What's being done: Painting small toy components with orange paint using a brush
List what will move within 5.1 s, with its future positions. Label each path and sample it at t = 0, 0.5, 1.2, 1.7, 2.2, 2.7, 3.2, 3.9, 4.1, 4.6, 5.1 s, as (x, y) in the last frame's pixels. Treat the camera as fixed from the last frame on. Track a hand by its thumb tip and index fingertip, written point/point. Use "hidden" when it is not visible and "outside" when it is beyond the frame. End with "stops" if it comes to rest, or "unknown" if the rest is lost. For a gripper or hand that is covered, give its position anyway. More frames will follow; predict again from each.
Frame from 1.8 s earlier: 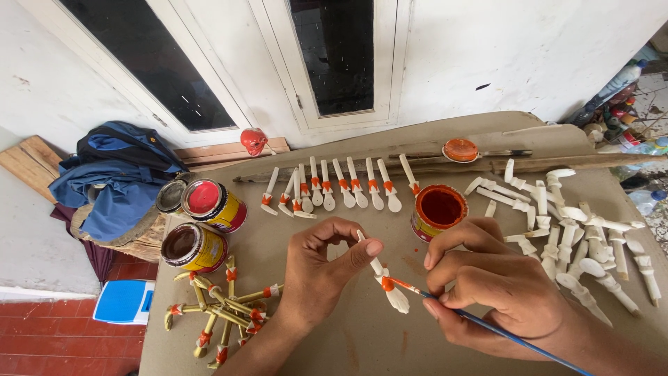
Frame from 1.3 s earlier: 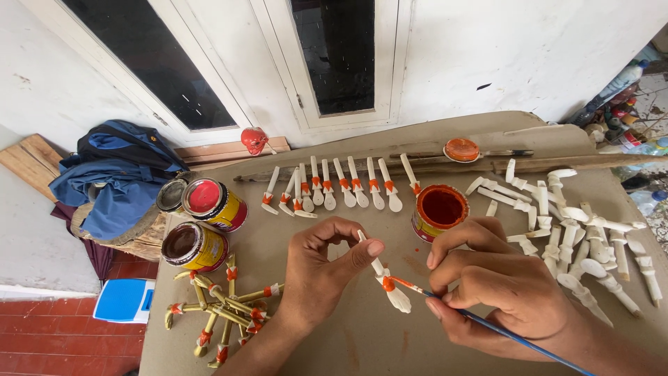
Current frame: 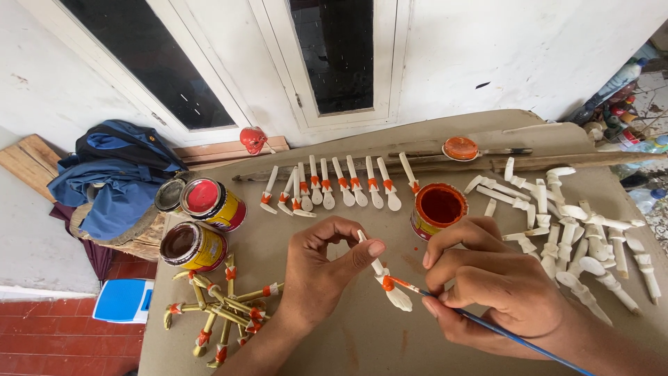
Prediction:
blue-handled paintbrush: (493, 327) (519, 315) (511, 318) (515, 316) (515, 318) (512, 318) (510, 318) (512, 316) (518, 316) (514, 316) (527, 312)
right hand: (422, 299)/(466, 306) (430, 286)/(479, 299) (421, 286)/(471, 301) (427, 285)/(477, 298) (428, 289)/(477, 302) (423, 287)/(473, 300) (421, 288)/(465, 302) (422, 288)/(472, 300) (429, 287)/(481, 299) (425, 288)/(472, 300) (435, 282)/(488, 294)

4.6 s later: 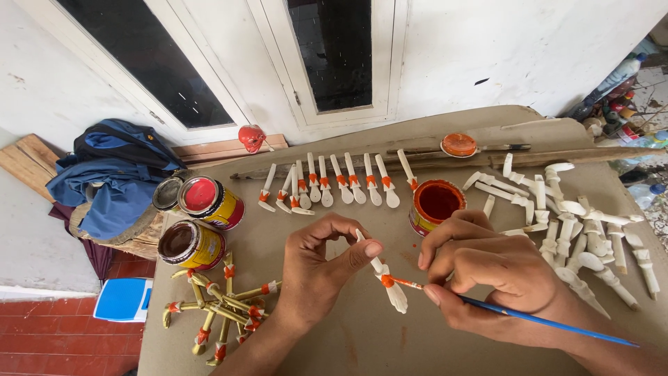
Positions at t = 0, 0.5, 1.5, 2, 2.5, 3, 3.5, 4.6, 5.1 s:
blue-handled paintbrush: (511, 312) (525, 308) (518, 317) (522, 316) (519, 316) (524, 315) (517, 318) (522, 312) (524, 314)
right hand: (422, 286)/(470, 297) (432, 279)/(486, 291) (426, 286)/(475, 298) (429, 286)/(482, 296) (426, 284)/(478, 296) (429, 285)/(485, 295) (425, 288)/(474, 300) (430, 282)/(482, 294) (429, 282)/(482, 294)

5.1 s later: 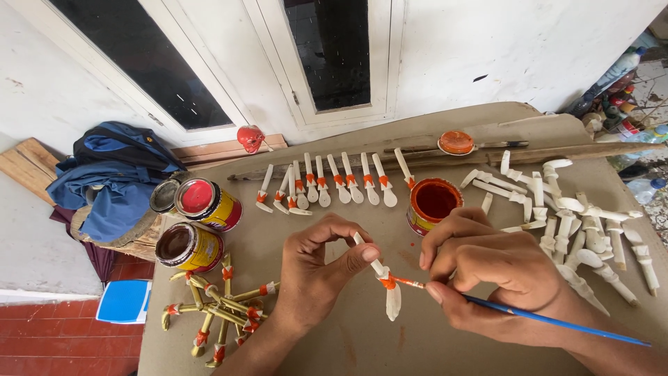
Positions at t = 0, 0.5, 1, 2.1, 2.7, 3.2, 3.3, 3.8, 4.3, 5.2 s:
white toy leg with orange band: (382, 273) (382, 273) (381, 274) (382, 273) (381, 268) (378, 253) (380, 240) (369, 234) (376, 246) (375, 237)
blue-handled paintbrush: (519, 312) (516, 312) (517, 309) (517, 310) (540, 291) (528, 306) (535, 276) (533, 182) (537, 188) (493, 181)
left hand: (379, 248)/(369, 250) (379, 249)/(369, 251) (379, 250)/(369, 251) (380, 250)/(370, 253) (374, 247)/(373, 240) (367, 241)/(369, 223) (366, 236)/(362, 219) (367, 234)/(361, 223) (374, 251)/(369, 232) (375, 239)/(370, 225)
right hand: (424, 282)/(477, 293) (423, 283)/(471, 297) (425, 279)/(477, 290) (423, 284)/(475, 296) (453, 274)/(503, 280) (433, 290)/(459, 288) (449, 256)/(479, 255) (477, 186)/(480, 196) (504, 191)/(487, 196) (463, 188)/(471, 195)

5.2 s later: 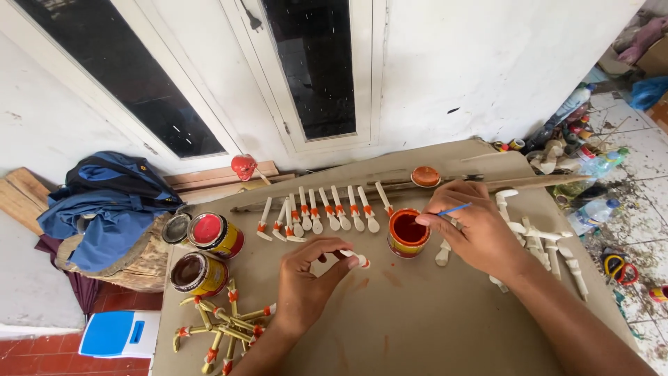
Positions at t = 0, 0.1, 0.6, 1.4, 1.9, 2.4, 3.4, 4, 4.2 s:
white toy leg with orange band: (357, 258) (356, 255) (359, 258) (357, 266) (358, 275) (366, 263) (371, 263) stops
blue-handled paintbrush: (444, 212) (442, 212) (432, 214) (487, 236) (459, 295) (470, 290) stops
left hand: (357, 259)/(353, 249) (356, 258)/(353, 248) (359, 258)/(355, 249) (347, 255)/(345, 247) (352, 261)/(348, 256) (355, 266)/(344, 258) (359, 272)/(348, 264) stops
right hand: (422, 218)/(429, 223) (419, 217)/(429, 223) (414, 221)/(423, 223) (442, 241)/(463, 239) (405, 299)/(427, 292) (411, 280)/(442, 281) (407, 274)/(439, 282) stops

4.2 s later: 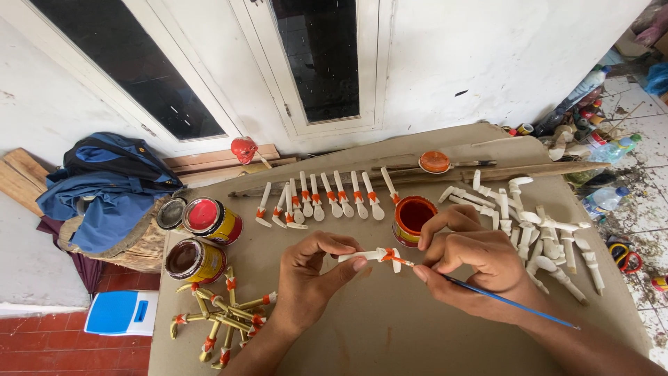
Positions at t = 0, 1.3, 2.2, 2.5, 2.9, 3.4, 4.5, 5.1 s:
blue-handled paintbrush: (480, 291) (481, 292) (486, 293) (485, 292) (484, 296) (487, 295) (492, 285) (489, 286)

